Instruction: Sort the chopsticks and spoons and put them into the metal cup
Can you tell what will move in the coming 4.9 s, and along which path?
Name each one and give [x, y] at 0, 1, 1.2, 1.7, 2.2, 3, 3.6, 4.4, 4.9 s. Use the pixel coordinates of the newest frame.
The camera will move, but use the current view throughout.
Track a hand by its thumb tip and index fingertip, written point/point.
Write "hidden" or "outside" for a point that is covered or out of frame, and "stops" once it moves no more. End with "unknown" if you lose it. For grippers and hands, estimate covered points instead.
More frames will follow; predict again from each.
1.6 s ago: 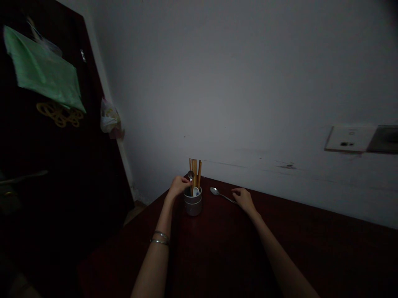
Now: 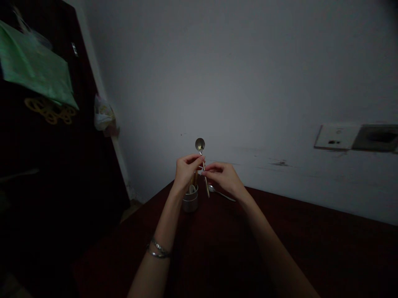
long metal spoon: [204, 167] [224, 221] [224, 224] [221, 226] stops
white ceramic spoon: [193, 191] [193, 191] [193, 191] [193, 191] [193, 191] [195, 188] [217, 179] [232, 183] hidden
left hand: [204, 157]/[204, 158] [187, 158]/[191, 162] [188, 160]/[191, 163] [190, 164]/[193, 167] [192, 187]/[194, 187] [194, 178]/[195, 179] [214, 166]/[213, 167] [190, 156]/[194, 158] [179, 170]/[179, 168]
right hand: [202, 172]/[203, 172] [225, 224]/[226, 227] [223, 226]/[225, 228] [219, 229]/[223, 227] [220, 216]/[224, 224] [222, 215]/[224, 221] [225, 189]/[221, 185] [233, 187]/[234, 190] unknown

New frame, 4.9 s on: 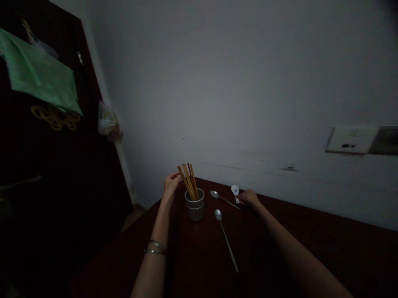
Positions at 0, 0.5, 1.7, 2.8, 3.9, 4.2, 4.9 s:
brown wooden chopstick: hidden hidden [206, 188] [152, 261] [159, 269] stops
light wooden chopstick: hidden hidden [207, 183] [212, 273] stops
left hand: [181, 175]/[181, 173] [191, 182]/[191, 184] [209, 173]/[209, 170] [167, 242]/[167, 233] unknown

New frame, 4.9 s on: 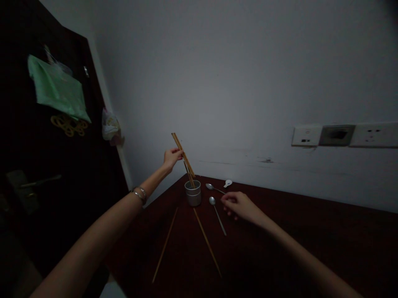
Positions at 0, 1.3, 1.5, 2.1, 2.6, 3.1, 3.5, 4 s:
light wooden chopstick: [183, 157] [168, 180] [174, 193] [176, 195] stops
light wooden chopstick: [185, 156] [239, 214] [236, 215] [229, 214] stops
brown wooden chopstick: hidden [187, 175] [187, 175] [187, 175] [187, 175] [187, 175] [183, 158] [211, 168]
light wooden chopstick: hidden [190, 177] [190, 177] [190, 177] [190, 177] [190, 175] [189, 160] [216, 170]
left hand: [184, 151]/[184, 151] [176, 176]/[175, 177] [182, 189]/[181, 191] unknown
right hand: [222, 202]/[221, 203] [236, 214]/[240, 215] [234, 216]/[237, 216] [224, 212]/[226, 210] [224, 204]/[224, 206] [229, 204]/[228, 206] [231, 193]/[229, 194] [213, 172]/[210, 172]

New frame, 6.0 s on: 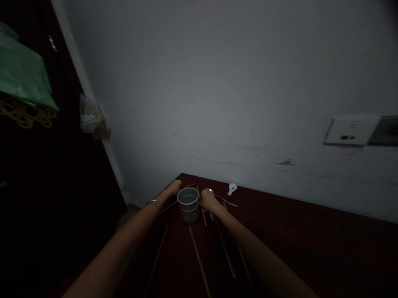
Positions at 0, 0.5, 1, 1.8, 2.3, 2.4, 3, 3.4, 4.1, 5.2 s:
brown wooden chopstick: [157, 257] [157, 257] [157, 257] [157, 257] [157, 257] [157, 257] [157, 257] [157, 257] [157, 257] [135, 257]
light wooden chopstick: [200, 261] [200, 261] [200, 261] [200, 261] [200, 261] [200, 261] [200, 261] [200, 261] [200, 261] [198, 284]
light wooden chopstick: [172, 204] [172, 204] [172, 204] [172, 204] [167, 208] [164, 209] [153, 217] [153, 219] stops
brown wooden chopstick: [178, 190] hidden hidden [187, 186] stops
right hand: [202, 205]/[201, 206] [202, 206]/[201, 207] [202, 204]/[200, 207] [230, 212]/[224, 204] [234, 233]/[235, 231] [236, 234]/[237, 234] [237, 237]/[234, 232] [239, 241]/[235, 232] [212, 284]/[213, 270] outside/[189, 282]

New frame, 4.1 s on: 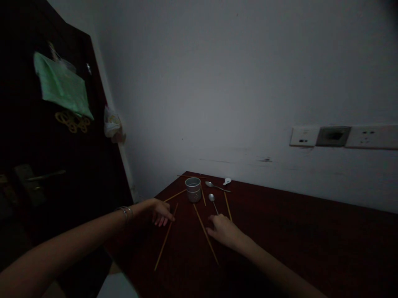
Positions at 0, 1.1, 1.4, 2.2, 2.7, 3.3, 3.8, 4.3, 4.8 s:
brown wooden chopstick: [167, 235] [156, 222] [156, 218] [163, 223] stops
light wooden chopstick: [206, 234] [200, 239] stops
left hand: [174, 222]/[162, 225] [163, 216]/[162, 216] [165, 214]/[165, 213] [229, 229]/[228, 233] [261, 216]/[260, 210] [264, 215]/[260, 206] [264, 216]/[260, 207] [264, 216]/[260, 207] [256, 213]/[258, 213]
right hand: [209, 229]/[210, 225] [204, 248]/[195, 229] [203, 248]/[194, 228] [257, 218]/[251, 209] [323, 242]/[320, 231] [335, 245]/[334, 238] [339, 250]/[335, 240] [339, 250]/[336, 241] [301, 226]/[296, 216]

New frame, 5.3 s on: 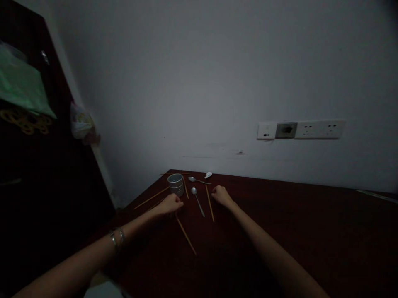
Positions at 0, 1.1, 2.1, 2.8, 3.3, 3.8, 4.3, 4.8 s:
light wooden chopstick: [184, 232] [179, 234] [222, 217] [241, 221] [247, 222] [250, 230] [242, 223] [239, 224]
light wooden chopstick: [210, 203] [211, 203] [226, 217] [243, 221] [251, 222] [254, 230] [245, 223] [242, 225]
left hand: [183, 205]/[180, 211] [178, 207]/[172, 213] [218, 187]/[214, 195] [239, 190]/[238, 195] [249, 191]/[247, 194] [253, 196]/[250, 200] [248, 201]/[243, 204] [241, 204]/[240, 209]
right hand: [214, 195]/[213, 193] [207, 195]/[208, 191] [221, 199]/[220, 198] [239, 201]/[239, 200] [253, 187]/[253, 189] [245, 184]/[249, 188] [241, 184]/[246, 187] [239, 188]/[242, 191]

